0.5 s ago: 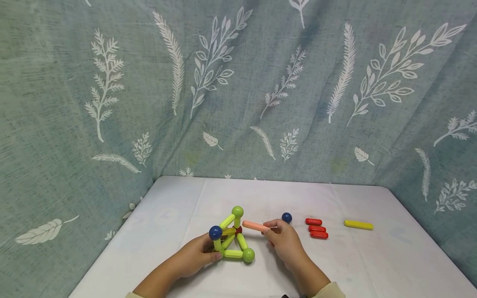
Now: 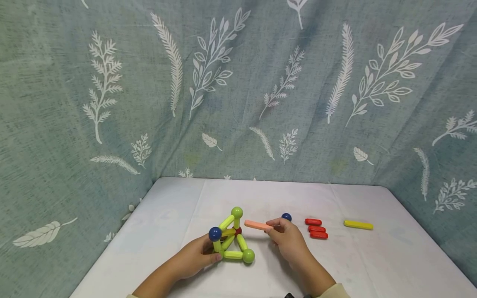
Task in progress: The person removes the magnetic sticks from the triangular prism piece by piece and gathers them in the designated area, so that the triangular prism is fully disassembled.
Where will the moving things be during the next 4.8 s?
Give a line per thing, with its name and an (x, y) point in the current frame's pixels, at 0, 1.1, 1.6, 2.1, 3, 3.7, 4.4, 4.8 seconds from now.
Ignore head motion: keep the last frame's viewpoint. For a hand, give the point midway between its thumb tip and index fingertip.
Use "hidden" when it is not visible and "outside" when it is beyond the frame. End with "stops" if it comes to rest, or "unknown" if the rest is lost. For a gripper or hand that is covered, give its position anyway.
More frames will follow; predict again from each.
long peach magnetic stick: (259, 226) (287, 223) (308, 221) (326, 219) (351, 228) (360, 231) stops
green magnetic ball: (248, 257) (248, 255) (247, 236) (242, 221) stops
short lime magnetic stick: (233, 255) (232, 254) (234, 245) (238, 237) stops
short lime magnetic stick: (241, 243) (241, 241) (240, 231) hidden hidden hidden hidden hidden
green magnetic ball: (219, 253) (217, 255) (222, 254) (235, 252) (238, 252) stops
left hand: (217, 244) (207, 229) (198, 230) (200, 242) (206, 248) stops
right hand: (256, 227) (284, 222) (303, 221) (322, 220) (348, 224) (363, 229) (367, 230) (339, 219)

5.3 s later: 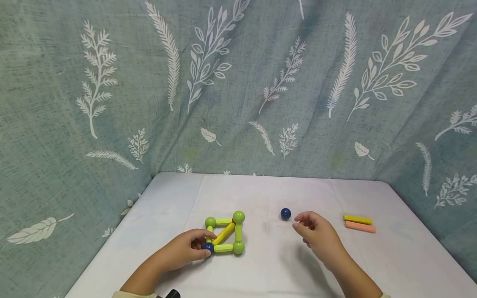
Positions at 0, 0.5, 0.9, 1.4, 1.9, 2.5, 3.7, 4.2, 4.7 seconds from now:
green magnetic ball: (238, 217) (239, 217) (239, 217) (239, 217) (239, 217) (239, 218) (246, 213) (263, 212) (276, 206)
right hand: (284, 222) (247, 222) (232, 215) (228, 219) (227, 216) (227, 219) (233, 213) (251, 210) (266, 205)

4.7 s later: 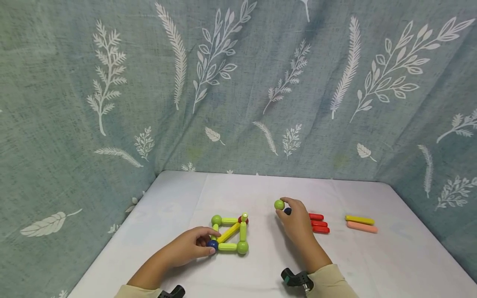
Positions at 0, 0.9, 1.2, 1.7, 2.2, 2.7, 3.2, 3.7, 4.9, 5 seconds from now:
green magnetic ball: (279, 204) (275, 215) stops
short lime magnetic stick: (244, 233) (244, 232) (243, 232) (243, 231) (243, 231) (241, 232) (240, 234) (240, 235) (272, 229) (276, 230)
right hand: (269, 204) (265, 214) (265, 211) (243, 221) (233, 236) (230, 240) (229, 242) (229, 239) (262, 232) (266, 233)

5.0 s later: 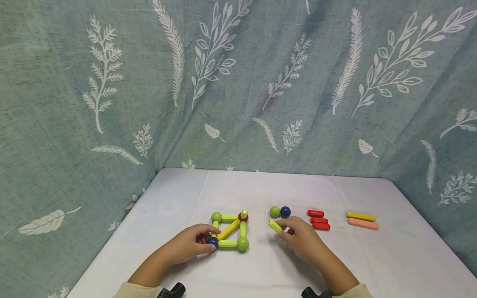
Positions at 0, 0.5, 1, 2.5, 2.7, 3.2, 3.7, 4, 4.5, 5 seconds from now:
short lime magnetic stick: (276, 227) (301, 227) (320, 228) stops
right hand: (266, 229) (292, 230) (312, 232) (305, 226) (293, 229) (261, 240) (249, 225) (238, 217) (232, 217) (232, 216)

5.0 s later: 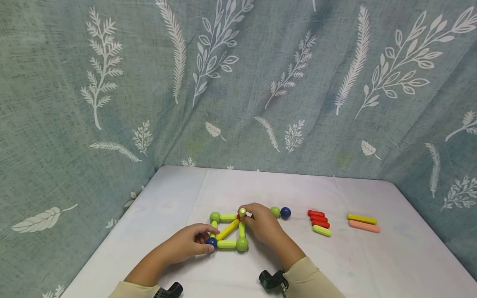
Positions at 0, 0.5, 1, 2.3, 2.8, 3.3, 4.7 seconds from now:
short lime magnetic stick: (241, 213) (245, 211) (252, 214) (302, 230) (313, 233) (323, 238) (327, 239)
right hand: (231, 216) (234, 213) (243, 216) (293, 233) (305, 236) (315, 241) (308, 236)

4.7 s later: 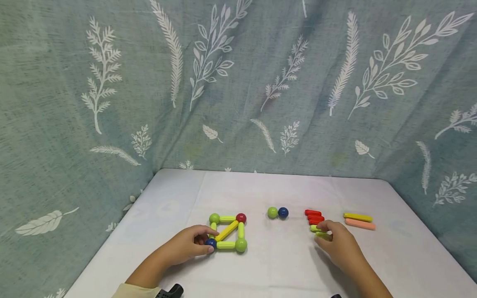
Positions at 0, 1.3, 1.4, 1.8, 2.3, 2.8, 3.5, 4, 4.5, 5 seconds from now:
green magnetic ball: (241, 245) (241, 244) (241, 243) (241, 241) (241, 242) (244, 242) (259, 230) (272, 224) stops
right hand: (305, 235) (230, 243) (228, 243) (226, 245) (227, 246) (228, 243) (246, 230) (260, 224) stops

